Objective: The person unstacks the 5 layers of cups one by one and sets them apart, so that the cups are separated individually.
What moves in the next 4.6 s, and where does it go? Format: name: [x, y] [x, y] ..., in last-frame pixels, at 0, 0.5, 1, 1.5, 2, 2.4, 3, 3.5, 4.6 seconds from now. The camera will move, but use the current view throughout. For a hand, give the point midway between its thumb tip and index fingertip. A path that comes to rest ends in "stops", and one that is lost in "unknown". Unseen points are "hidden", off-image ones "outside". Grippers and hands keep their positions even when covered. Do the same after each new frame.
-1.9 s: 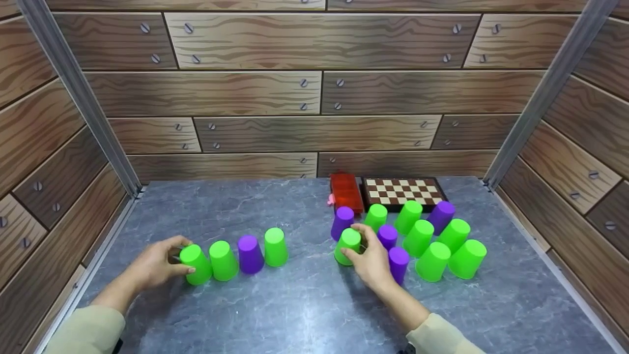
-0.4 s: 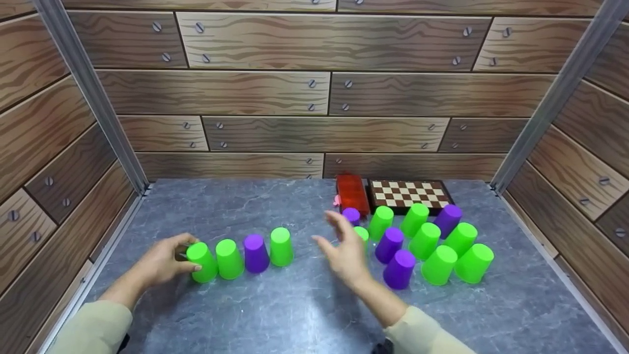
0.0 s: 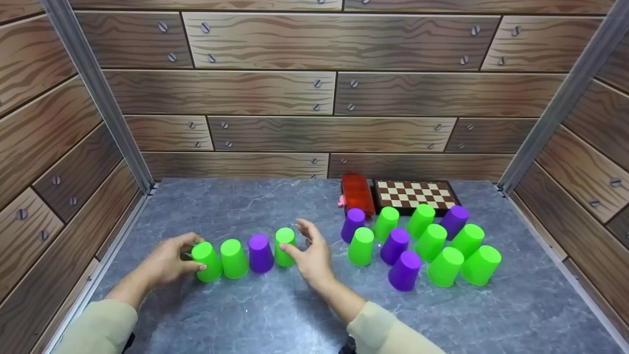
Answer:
green plastic cup: [285, 247] [285, 246] [294, 247] [343, 265] [365, 274] stops
right hand: [299, 235] [295, 241] [305, 243] [353, 260] [374, 268] [375, 268] [377, 266] [348, 237] [267, 246]

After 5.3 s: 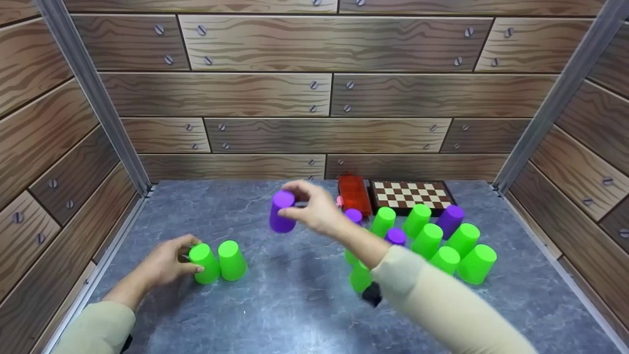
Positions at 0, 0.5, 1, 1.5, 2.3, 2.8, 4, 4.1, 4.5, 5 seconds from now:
purple plastic cup: [283, 211] [316, 198] [324, 213] [324, 222] stops
green plastic cup: [232, 261] [232, 261] [232, 261] [232, 261] [232, 261] [232, 261] [230, 261] [230, 263] [247, 263] [303, 259]
right hand: [292, 205] [325, 194] [334, 209] [333, 216] [332, 218] [327, 209] [237, 254] [237, 256] [255, 255] [310, 254]

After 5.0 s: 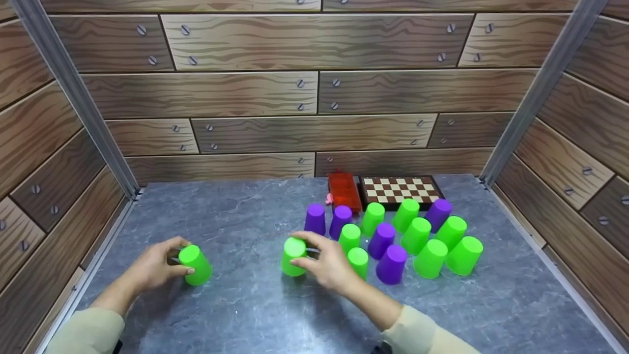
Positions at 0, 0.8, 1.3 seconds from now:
green plastic cup: [294, 257] [313, 274] [313, 274]
green plastic cup: [195, 265] [195, 265] [245, 241]
left hand: [208, 264] [209, 264] [257, 241]
right hand: [300, 251] [320, 266] [319, 265]

